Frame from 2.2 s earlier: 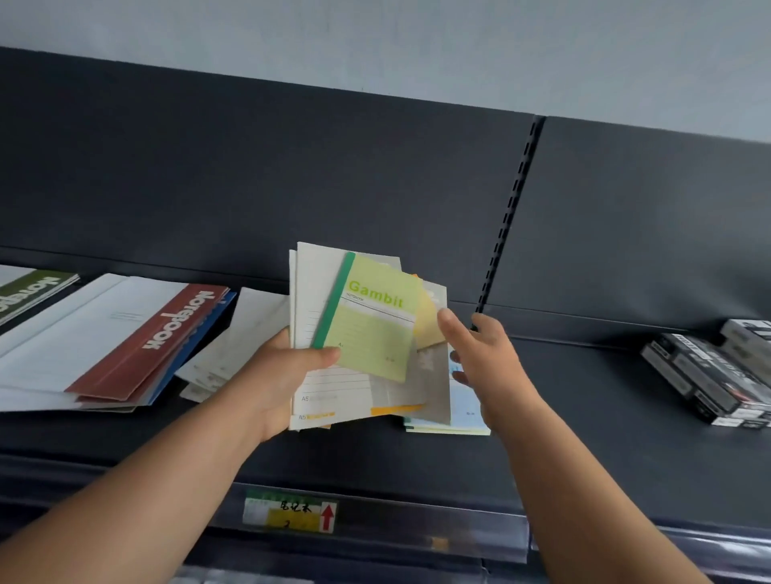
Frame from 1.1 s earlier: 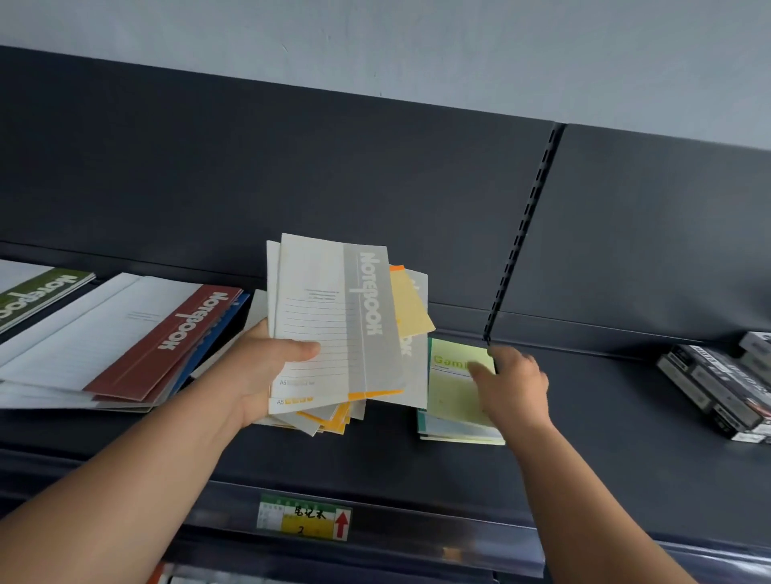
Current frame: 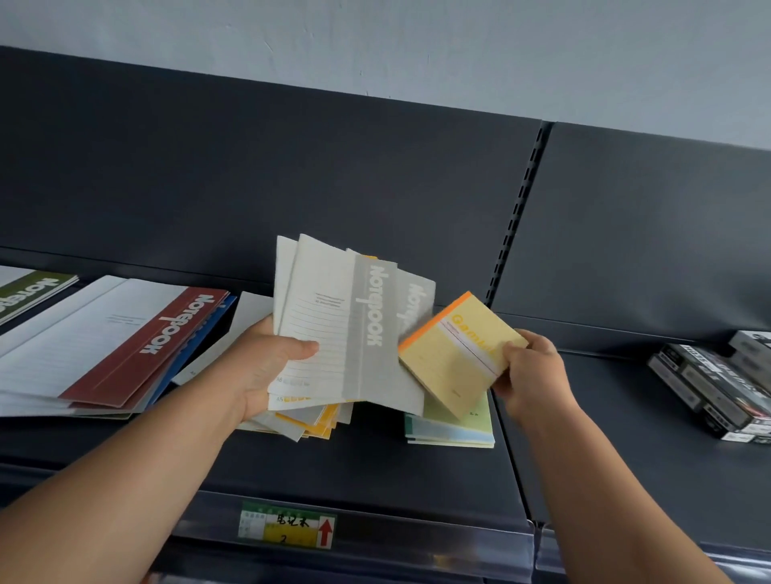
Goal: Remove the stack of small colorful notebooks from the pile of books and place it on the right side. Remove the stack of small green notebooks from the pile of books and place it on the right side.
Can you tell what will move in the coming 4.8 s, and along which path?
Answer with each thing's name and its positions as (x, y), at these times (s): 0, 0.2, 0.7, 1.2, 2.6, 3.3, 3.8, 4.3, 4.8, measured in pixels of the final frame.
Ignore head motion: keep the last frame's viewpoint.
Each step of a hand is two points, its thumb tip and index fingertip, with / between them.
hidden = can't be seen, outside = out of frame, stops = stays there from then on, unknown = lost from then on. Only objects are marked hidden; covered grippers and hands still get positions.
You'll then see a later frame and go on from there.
small yellow Gambit notebook: (464, 353) (464, 381) (471, 384) stops
bunch of gray-striped notebooks: (347, 328) (321, 318) (334, 325) (288, 332) (262, 339) stops
left hand: (321, 349)/(327, 319) (298, 339)/(303, 308) (308, 348)/(314, 315) (258, 334)/(234, 296) outside outside outside outside outside
right hand: (507, 350)/(505, 331) (507, 349)/(517, 336) (397, 321)/(404, 317) (321, 352)/(347, 325) (17, 339)/(61, 300) outside outside outside outside

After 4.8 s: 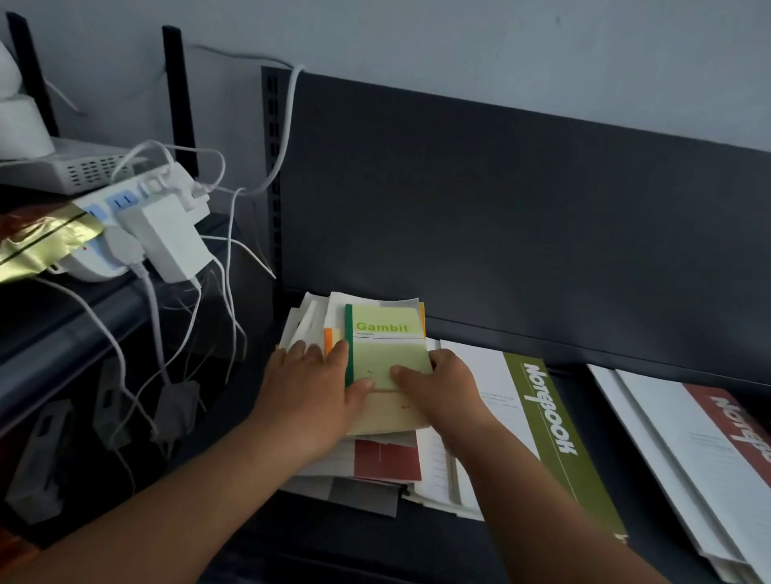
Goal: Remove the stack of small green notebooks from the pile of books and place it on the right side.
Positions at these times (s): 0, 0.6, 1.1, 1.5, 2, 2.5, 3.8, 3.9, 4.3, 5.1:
small green Gambit notebook: (388, 346) (402, 332) (478, 317) (628, 370) outside outside outside outside outside hidden
small yellow Gambit notebook: (383, 411) (390, 400) (450, 396) (568, 450) outside outside outside outside outside outside
bunch of gray-striped notebooks: (340, 306) (357, 292) (429, 253) (543, 267) outside outside outside outside outside outside
left hand: (370, 370)/(348, 340) (373, 358)/(358, 340) (424, 348)/(437, 342) (538, 385)/(548, 364) outside outside outside outside outside outside
right hand: (394, 365)/(407, 363) (412, 355)/(429, 335) (490, 353)/(504, 330) (614, 408)/(622, 391) outside outside outside outside outside outside

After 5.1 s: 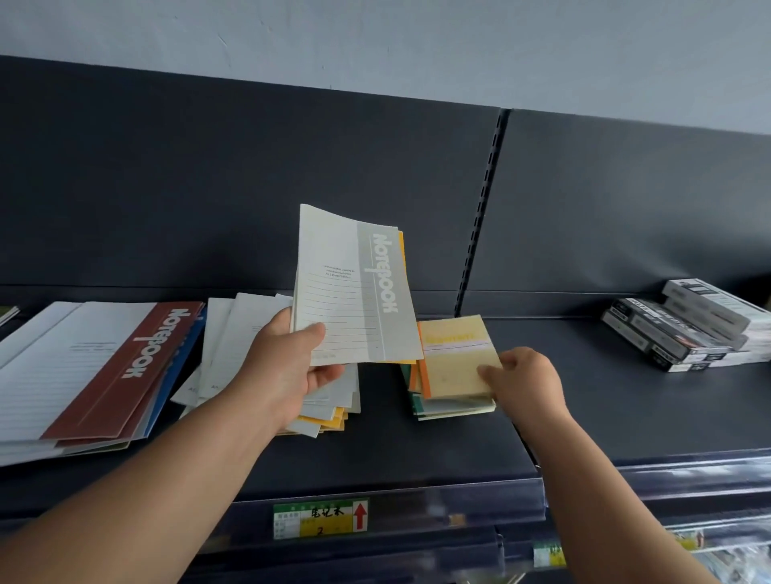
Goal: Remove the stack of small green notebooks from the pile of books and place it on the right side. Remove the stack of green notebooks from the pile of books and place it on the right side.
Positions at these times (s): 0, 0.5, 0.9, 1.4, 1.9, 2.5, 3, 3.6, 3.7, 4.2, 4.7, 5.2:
bunch of gray-striped notebooks: (354, 289) (344, 300) (307, 339) (417, 350) stops
left hand: (323, 324)/(326, 302) (311, 332)/(311, 313) (212, 349)/(231, 343) (225, 358)/(214, 338) (91, 376)/(66, 328) outside outside outside outside outside outside outside
right hand: (483, 365)/(493, 363) (383, 335)/(391, 330) (346, 360)/(354, 348) (340, 373)/(355, 356) (188, 374)/(217, 332) outside outside outside outside outside outside outside

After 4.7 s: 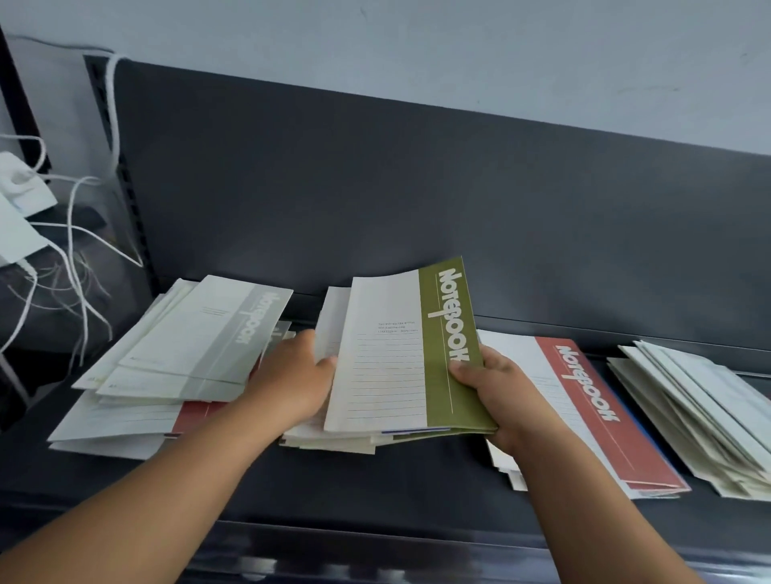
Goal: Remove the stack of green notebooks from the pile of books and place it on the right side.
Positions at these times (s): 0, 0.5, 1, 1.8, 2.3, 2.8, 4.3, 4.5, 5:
large olive-striped notebooks: (404, 352) (432, 339) (445, 329) (537, 363) (553, 357) (556, 407) (618, 480) (618, 480) hidden
large blue-striped notebook: hidden hidden hidden (395, 321) (401, 320) (387, 327) (546, 377) (546, 388) (544, 452)
pair of large olive-striped notebooks: hidden hidden hidden hidden hidden (458, 355) (462, 271) (467, 353) (467, 322)
orange-striped notebook: hidden hidden hidden hidden hidden hidden (468, 351) (444, 352) (430, 326)
left hand: (333, 348)/(322, 331) (352, 349)/(345, 345) (374, 350)/(377, 332) (388, 356)/(394, 327) (400, 356)/(404, 330) (368, 368)/(374, 335) (429, 341)/(446, 336) (406, 346)/(424, 339) (388, 325)/(407, 315)
right hand: (450, 366)/(438, 352) (485, 358)/(473, 345) (501, 346)/(491, 335) (586, 379)/(578, 367) (607, 382)/(598, 385) (602, 417)/(623, 413) (650, 418)/(635, 412) (652, 421)/(643, 415) (516, 343)/(507, 344)

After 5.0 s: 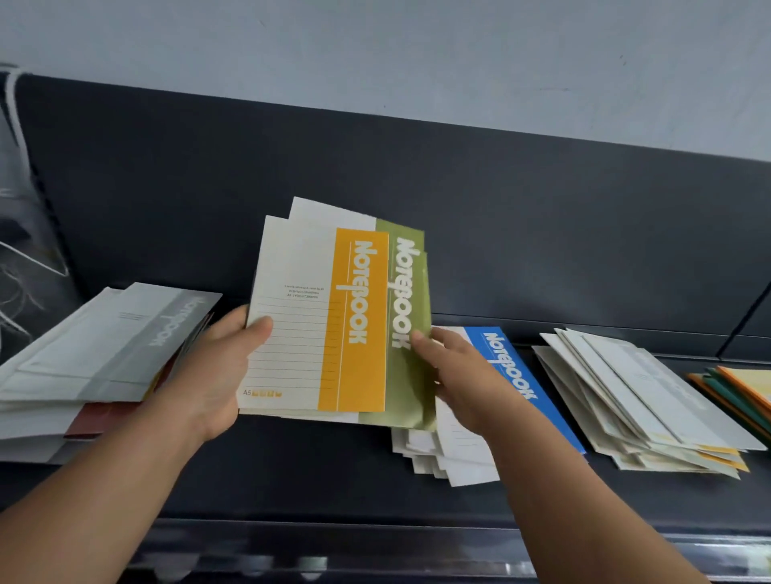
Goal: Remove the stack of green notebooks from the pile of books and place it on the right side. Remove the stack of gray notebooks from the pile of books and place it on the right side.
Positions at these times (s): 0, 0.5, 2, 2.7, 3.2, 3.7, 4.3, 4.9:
pair of large olive-striped notebooks: (402, 319) (445, 328) (448, 380) stops
orange-striped notebook: (317, 317) (366, 346) (514, 366) (635, 400) (617, 380) stops
small beige Gambit notebook: hidden (305, 303) (431, 365) (631, 362) (748, 389) outside outside outside
left hand: (274, 318)/(293, 307) (324, 333)/(333, 322) (426, 336)/(444, 342) (624, 345)/(642, 348) (743, 366)/(745, 368) (741, 401)/(712, 362) (615, 392)/(585, 345) (199, 480)/(161, 415)
right hand: (410, 330)/(413, 334) (452, 350)/(453, 339) (545, 381)/(559, 376) (677, 399)/(683, 382) outside outside (676, 383)/(668, 351) (331, 431)/(340, 374)

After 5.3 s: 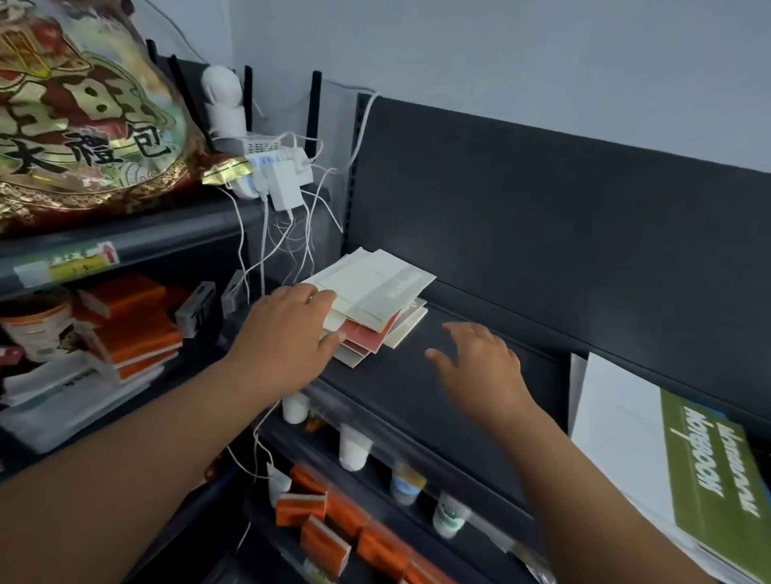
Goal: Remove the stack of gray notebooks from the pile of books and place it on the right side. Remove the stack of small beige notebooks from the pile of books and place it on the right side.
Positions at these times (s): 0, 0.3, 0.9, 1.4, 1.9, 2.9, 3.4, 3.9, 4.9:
bunch of gray-striped notebooks: (371, 287) (371, 287) (382, 303) (399, 311) (455, 301) outside outside outside outside
left hand: (345, 330)/(333, 290) (335, 290)/(323, 262) (351, 284)/(345, 264) (356, 277)/(363, 265) (387, 260)/(395, 269) outside outside outside (513, 322)/(503, 284)
right hand: (429, 349)/(445, 323) (406, 310)/(419, 297) (391, 290)/(397, 311) (405, 304)/(409, 300) (452, 304)/(455, 291) outside outside outside (561, 349)/(567, 325)

